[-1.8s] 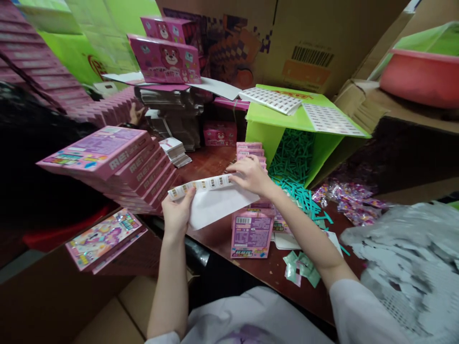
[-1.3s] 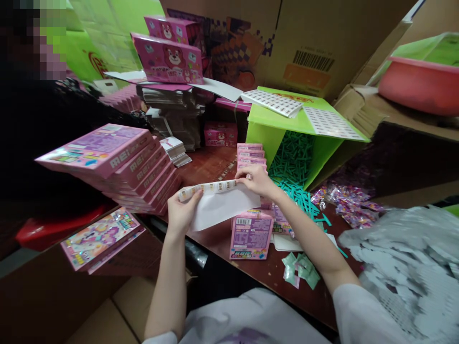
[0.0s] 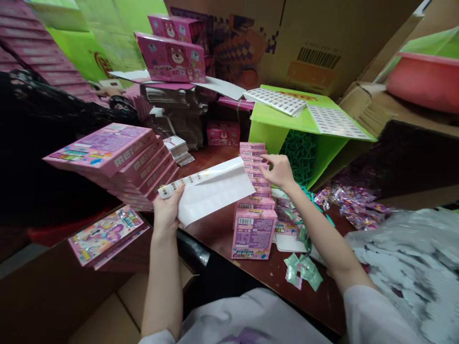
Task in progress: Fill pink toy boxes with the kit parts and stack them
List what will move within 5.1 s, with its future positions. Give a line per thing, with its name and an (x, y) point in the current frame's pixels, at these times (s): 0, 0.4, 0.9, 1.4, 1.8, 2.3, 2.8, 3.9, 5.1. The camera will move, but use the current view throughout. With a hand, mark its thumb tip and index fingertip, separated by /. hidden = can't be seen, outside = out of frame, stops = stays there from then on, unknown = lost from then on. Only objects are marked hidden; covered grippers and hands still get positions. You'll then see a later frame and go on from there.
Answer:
white sticker backing sheet: (211, 191) (220, 195) (220, 186) (196, 186) (204, 186) (214, 192) (215, 186) (208, 184) (201, 178)
left hand: (186, 186)/(181, 186) (206, 184)/(203, 181) (194, 179)/(190, 178) (172, 184)/(166, 184) (182, 182)/(176, 181) (201, 182)/(197, 178) (190, 177)/(186, 177) (187, 176)/(183, 177) (175, 173)/(170, 173)
right hand: (259, 168)/(256, 157) (231, 174)/(228, 174) (241, 166)/(240, 165) (256, 173)/(256, 171) (255, 159)/(256, 146) (219, 173)/(214, 169) (229, 162)/(229, 163) (240, 151)/(237, 147) (246, 146)/(247, 145)

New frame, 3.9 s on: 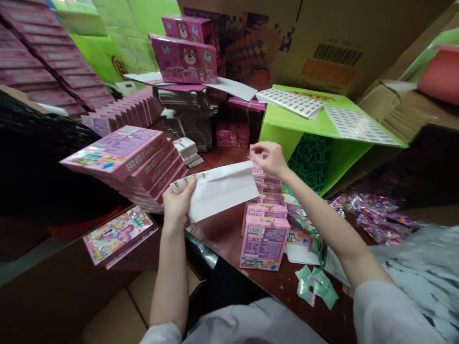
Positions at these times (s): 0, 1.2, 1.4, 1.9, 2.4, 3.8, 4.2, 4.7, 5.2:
white sticker backing sheet: (219, 190) (212, 183) (210, 186) (211, 185) (231, 198) (213, 188) (229, 195) (228, 199) (218, 195)
left hand: (198, 181)/(193, 182) (185, 178)/(180, 178) (183, 180)/(178, 180) (185, 179)/(180, 180) (210, 178)/(208, 176) (188, 181)/(186, 182) (204, 178)/(203, 180) (196, 180)/(202, 184) unknown
right hand: (253, 155)/(249, 151) (259, 150)/(260, 150) (267, 158)/(268, 157) (270, 160)/(268, 149) (217, 172)/(211, 168) (265, 148)/(263, 144) (209, 172)/(202, 169) (208, 177)/(205, 180) (254, 142)/(255, 140)

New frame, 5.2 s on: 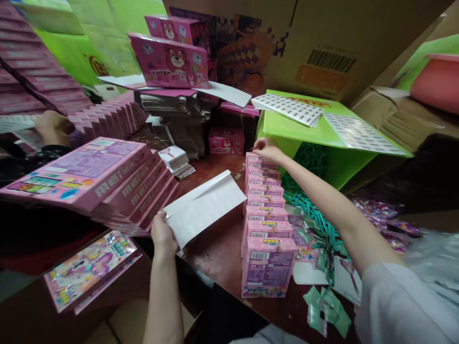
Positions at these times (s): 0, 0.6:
white sticker backing sheet: (214, 215) (204, 209)
right hand: (252, 152)/(253, 151) (260, 157)/(260, 154)

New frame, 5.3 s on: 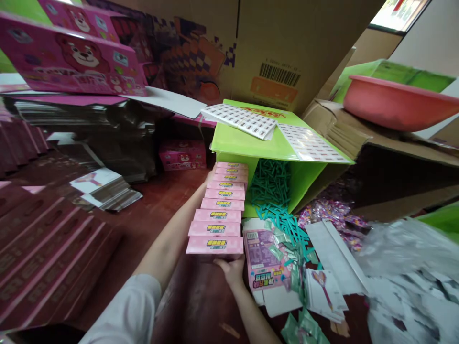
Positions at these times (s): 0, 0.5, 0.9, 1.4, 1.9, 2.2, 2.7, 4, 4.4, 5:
left hand: (219, 162)/(220, 167) (206, 254)/(182, 229) (217, 247)/(192, 234) (209, 250)/(195, 238) (213, 246)/(195, 238) (217, 246)/(194, 238) stops
right hand: (214, 259)/(226, 242) (215, 255)/(227, 238) (252, 265)/(253, 248) (211, 258)/(210, 254) (223, 236)/(226, 238) (226, 219)/(230, 217) (236, 194)/(232, 191) (240, 171)/(235, 168) (243, 165)/(239, 162) (244, 161)/(243, 158)

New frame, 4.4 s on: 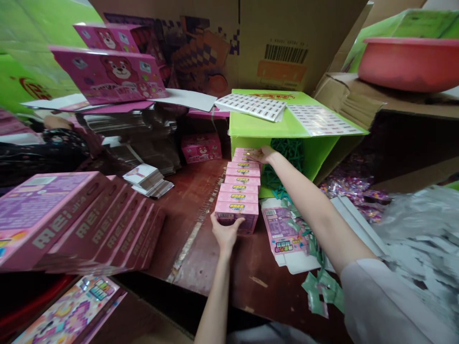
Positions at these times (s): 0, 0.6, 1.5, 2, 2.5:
row of small pink toy boxes: (240, 188) (240, 188) (229, 211) (203, 236) (204, 240)
left hand: (242, 217)/(222, 211) (242, 217)/(222, 211) (191, 239)/(209, 238) unknown
right hand: (256, 149)/(253, 148) (257, 147)/(256, 143) (255, 170)/(257, 165) (248, 207)/(255, 203) (261, 239)/(256, 222)

